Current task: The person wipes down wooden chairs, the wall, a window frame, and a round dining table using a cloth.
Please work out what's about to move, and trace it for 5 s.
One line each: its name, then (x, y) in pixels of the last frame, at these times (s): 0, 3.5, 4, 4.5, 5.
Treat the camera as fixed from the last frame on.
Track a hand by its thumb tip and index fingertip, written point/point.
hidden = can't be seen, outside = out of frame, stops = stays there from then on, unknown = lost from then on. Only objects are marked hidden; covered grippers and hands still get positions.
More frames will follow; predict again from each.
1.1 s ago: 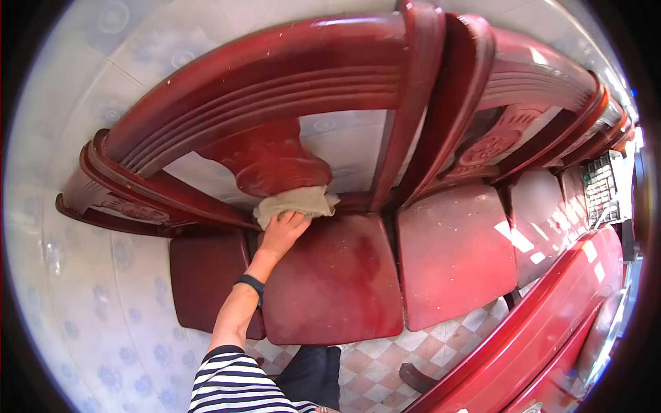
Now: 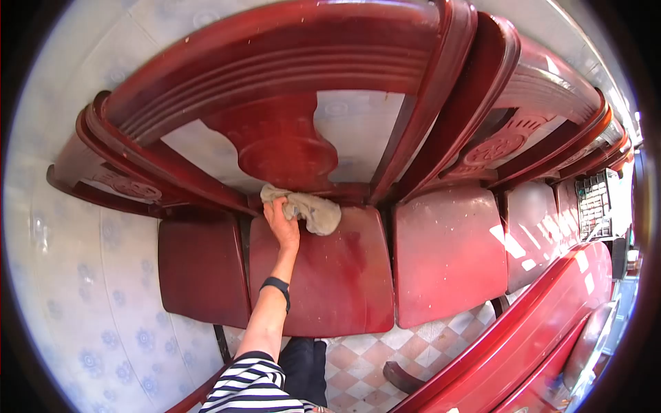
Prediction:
gray-beige cleaning cloth: (305, 209) hidden hidden (286, 107) (260, 84)

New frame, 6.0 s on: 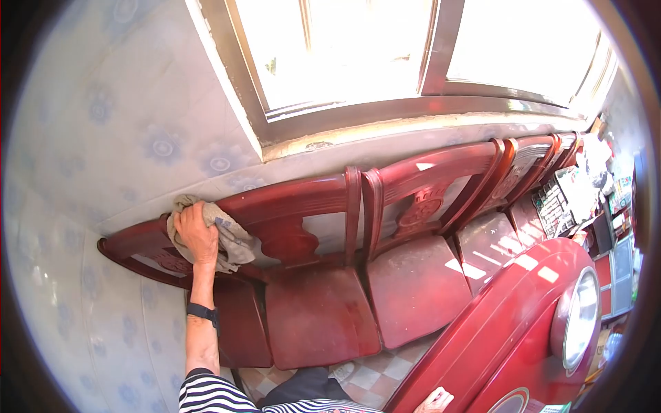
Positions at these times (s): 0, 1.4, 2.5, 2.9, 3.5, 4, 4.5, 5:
gray-beige cleaning cloth: (215, 232) (309, 289) (318, 291) (329, 282) (342, 292) (351, 303) (326, 288) (321, 288)
left hand: (207, 219)/(204, 202) (273, 276)/(283, 271) (314, 272)/(316, 269) (339, 293)/(329, 273) (346, 296)/(341, 283) (349, 308)/(350, 298) (347, 271)/(341, 260) (331, 266)/(325, 263)

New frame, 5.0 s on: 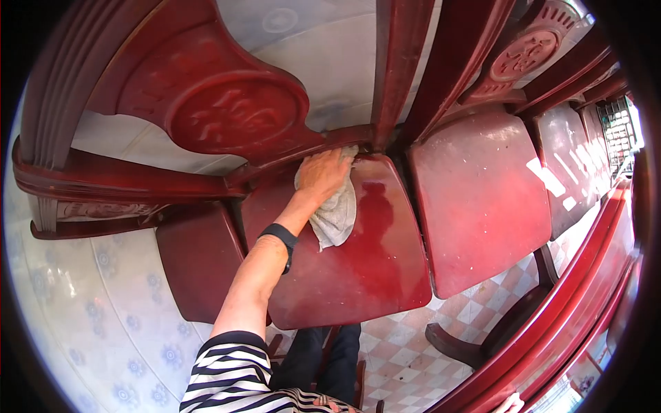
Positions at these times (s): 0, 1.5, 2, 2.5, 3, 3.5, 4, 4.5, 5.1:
gray-beige cleaning cloth: (330, 200) (260, 195) (299, 215) (354, 154) (328, 195) (231, 237) (298, 274) (302, 273) (288, 318)
left hand: (347, 156)/(335, 150) (254, 186)/(239, 160) (303, 230)/(292, 210) (343, 179)/(349, 155) (316, 206)/(327, 185) (224, 238)/(212, 222) (317, 295)/(303, 275) (288, 273)/(279, 253) (295, 339)/(277, 325)

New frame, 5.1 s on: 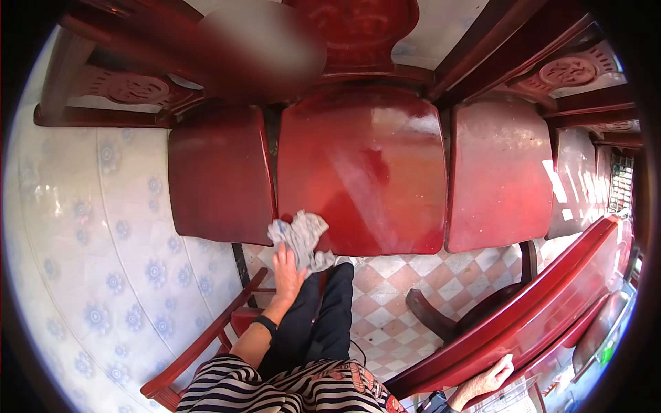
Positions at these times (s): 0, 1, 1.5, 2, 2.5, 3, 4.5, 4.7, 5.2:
gray-beige cleaning cloth: (301, 240) (403, 280) (320, 196) (382, 215) (315, 160) (390, 207) (327, 168) (312, 123) (380, 217)
left hand: (302, 264)/(289, 244) (380, 276)/(383, 256) (340, 183)/(331, 168) (379, 214)/(389, 208) (308, 124)/(295, 110) (422, 235)/(434, 222) (324, 193)/(337, 184) (351, 130)/(341, 114) (408, 250)/(418, 233)

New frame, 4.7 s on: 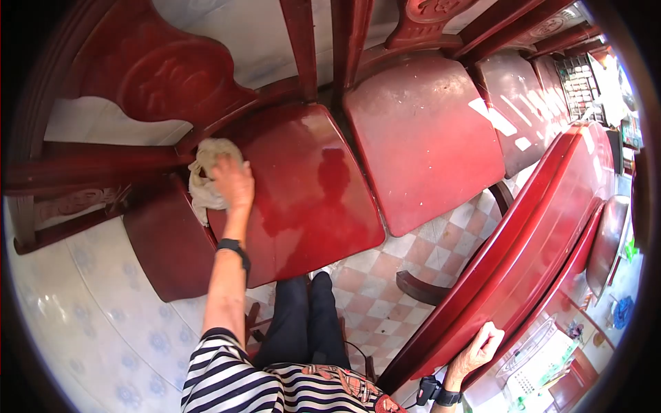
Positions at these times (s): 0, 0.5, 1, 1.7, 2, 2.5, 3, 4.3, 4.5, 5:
gray-beige cleaning cloth: (212, 176) (303, 234) (286, 181) (324, 240) (267, 263) (331, 250) (205, 285) outside hidden hidden
left hand: (248, 166)/(234, 156) (343, 254)/(345, 236) (313, 169)/(302, 149) (336, 275)/(335, 269) (276, 296)/(275, 294) (371, 266)/(374, 261) (227, 302)/(231, 298) outside/(380, 392) unknown
right hand: (488, 325)/(483, 333) (488, 324)/(484, 334) (486, 325)/(484, 330) (486, 324)/(485, 327) (484, 325)/(484, 328) (487, 325)/(484, 325) (484, 327)/(481, 329) (457, 400)/(465, 392) outside outside

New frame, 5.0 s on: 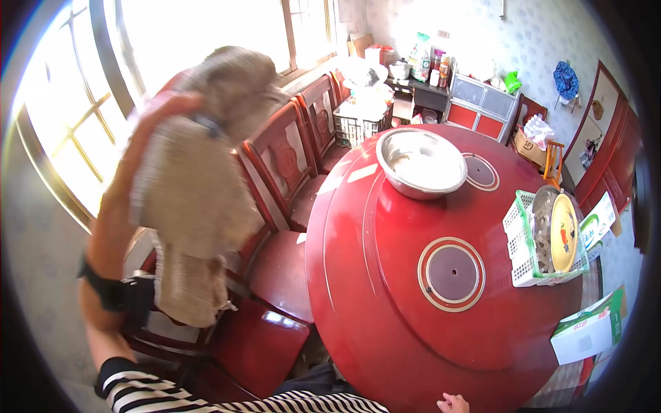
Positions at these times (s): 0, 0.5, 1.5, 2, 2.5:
gray-beige cleaning cloth: (201, 181) (353, 278) (317, 219) (358, 238) (358, 194)
left hand: (197, 108)/(213, 85) (358, 302)/(359, 278) (317, 239)/(316, 218) (350, 256)/(362, 237) (363, 207)/(365, 189)
right hand: (440, 401)/(445, 393) (414, 317)/(418, 309) (397, 269)/(401, 270) (395, 268)/(399, 268) (398, 273)/(400, 273)

